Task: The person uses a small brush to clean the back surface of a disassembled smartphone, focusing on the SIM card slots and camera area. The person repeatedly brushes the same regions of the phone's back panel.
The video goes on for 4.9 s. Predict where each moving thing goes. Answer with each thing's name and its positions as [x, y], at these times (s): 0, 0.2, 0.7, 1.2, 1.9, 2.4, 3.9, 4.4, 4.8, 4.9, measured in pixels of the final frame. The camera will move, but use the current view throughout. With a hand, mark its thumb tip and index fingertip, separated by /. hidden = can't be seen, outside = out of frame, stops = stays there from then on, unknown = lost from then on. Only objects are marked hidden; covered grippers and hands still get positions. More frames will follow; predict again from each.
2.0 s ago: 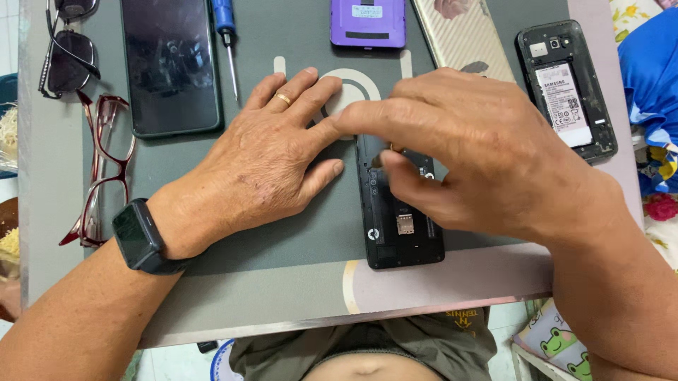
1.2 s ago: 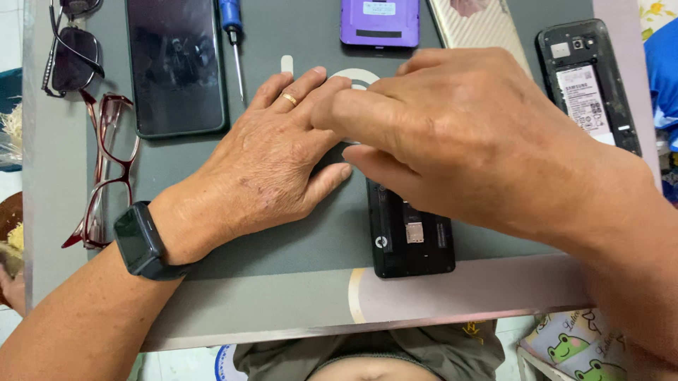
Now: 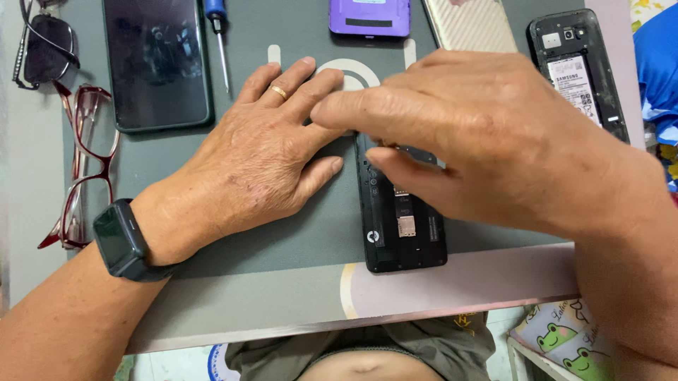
left hand: [336, 159]/[350, 111] [333, 160]/[348, 98] [338, 155]/[352, 108] [337, 157]/[348, 117] [336, 162]/[348, 104] [335, 159]/[352, 102] [336, 161]/[351, 104] [335, 160]/[350, 97] stops
right hand: [379, 142]/[330, 123] [343, 141]/[335, 114] [397, 138]/[321, 146] [381, 143]/[314, 142] [369, 137]/[323, 126] [368, 139]/[341, 118] [390, 141]/[323, 134] [372, 149]/[325, 126] [346, 141]/[358, 131] [374, 126]/[341, 123]

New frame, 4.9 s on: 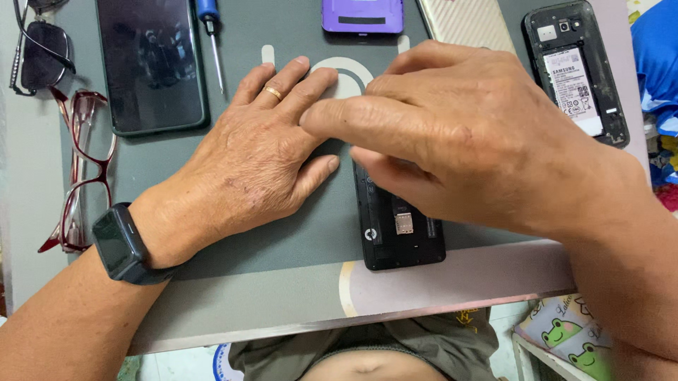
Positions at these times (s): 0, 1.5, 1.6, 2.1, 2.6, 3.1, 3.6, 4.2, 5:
left hand: [331, 160]/[344, 95] [329, 159]/[346, 100] [330, 163]/[342, 106] [331, 160]/[341, 97] [331, 161]/[346, 102] [333, 157]/[346, 109] [334, 160]/[342, 108] [333, 160]/[344, 102] [334, 158]/[348, 110]
right hand: [365, 124]/[332, 121] [361, 155]/[309, 127] [383, 144]/[314, 133] [361, 135]/[312, 122] [374, 134]/[319, 131] [386, 147]/[307, 143] [368, 144]/[328, 128] [363, 145]/[326, 131] [382, 172]/[310, 187]

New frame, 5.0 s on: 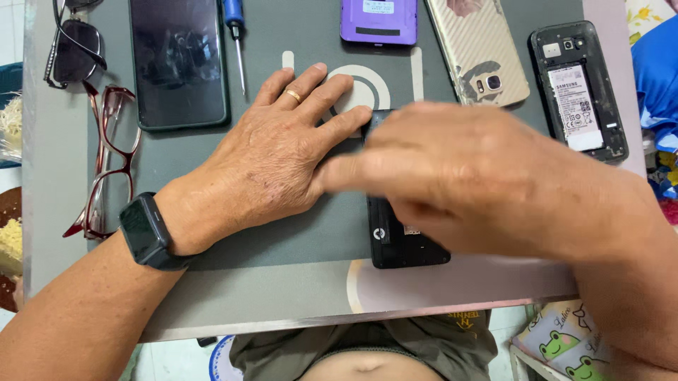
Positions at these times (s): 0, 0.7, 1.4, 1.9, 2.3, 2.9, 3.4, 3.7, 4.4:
right hand: [396, 172]/[330, 183] [391, 174]/[343, 151] [370, 154]/[360, 149] [365, 150]/[344, 149] [371, 164]/[333, 163] [411, 175]/[341, 171] [383, 166]/[329, 143] [386, 171]/[331, 151] [379, 138]/[329, 148]

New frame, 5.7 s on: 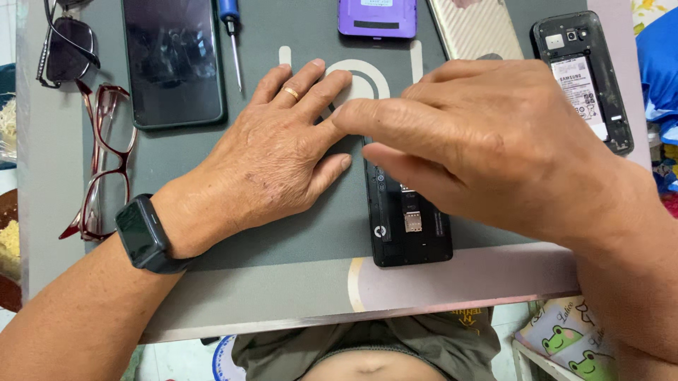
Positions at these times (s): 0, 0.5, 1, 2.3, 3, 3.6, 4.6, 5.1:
right hand: [373, 131]/[355, 128] [375, 136]/[352, 125] [408, 140]/[326, 137] [399, 133]/[328, 137] [368, 142]/[348, 120] [373, 151]/[342, 109] [364, 138]/[344, 117] [387, 133]/[333, 129]

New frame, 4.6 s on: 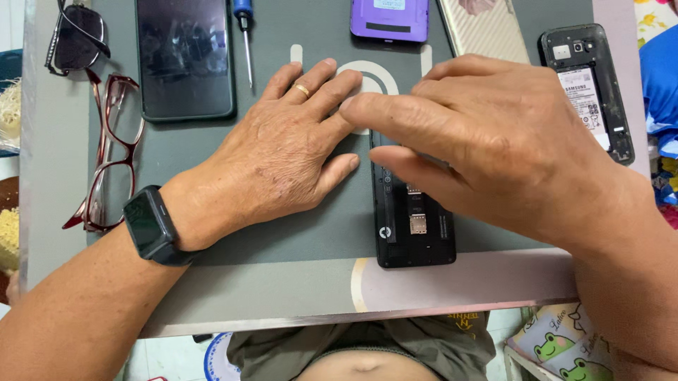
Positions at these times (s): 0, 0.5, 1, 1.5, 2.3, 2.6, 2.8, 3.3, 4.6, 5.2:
small brass-handled tool: hidden hidden [404, 154] [405, 142] [456, 270] [457, 268] [456, 272] hidden [439, 290] [434, 302]
left hand: [353, 160]/[368, 97] [350, 159]/[363, 102] [354, 162]/[371, 97] [356, 161]/[371, 120] [384, 178]/[370, 109] [379, 180]/[371, 108] [379, 181]/[370, 108] [379, 181]/[372, 107] [379, 180]/[368, 113] [381, 179]/[368, 111]
right hand: [375, 138]/[358, 116] [399, 133]/[347, 128] [409, 138]/[346, 117] [406, 143]/[343, 108] [388, 277]/[369, 275] [387, 279]/[373, 275] [392, 274]/[373, 277] [393, 273]/[379, 261] [385, 281]/[355, 288] [404, 355]/[350, 296]

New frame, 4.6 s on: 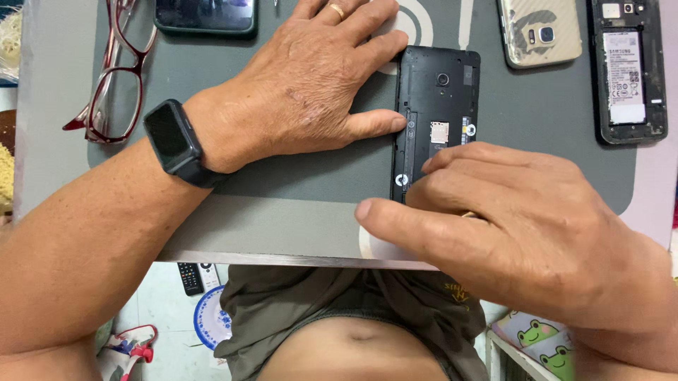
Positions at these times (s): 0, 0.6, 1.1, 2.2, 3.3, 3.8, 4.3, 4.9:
left hand: [399, 126]/[397, 47] [401, 125]/[398, 45] [403, 125]/[397, 45] [403, 125]/[397, 45] [400, 123]/[398, 42] [402, 121]/[403, 40] [402, 125]/[403, 40] [401, 126]/[410, 38]
right hand: [408, 205]/[375, 208] [430, 270]/[368, 218] [393, 208]/[389, 200] [436, 320]/[384, 230] [444, 212]/[407, 224] [491, 188]/[449, 199] [484, 188]/[442, 205] [459, 210]/[425, 200]

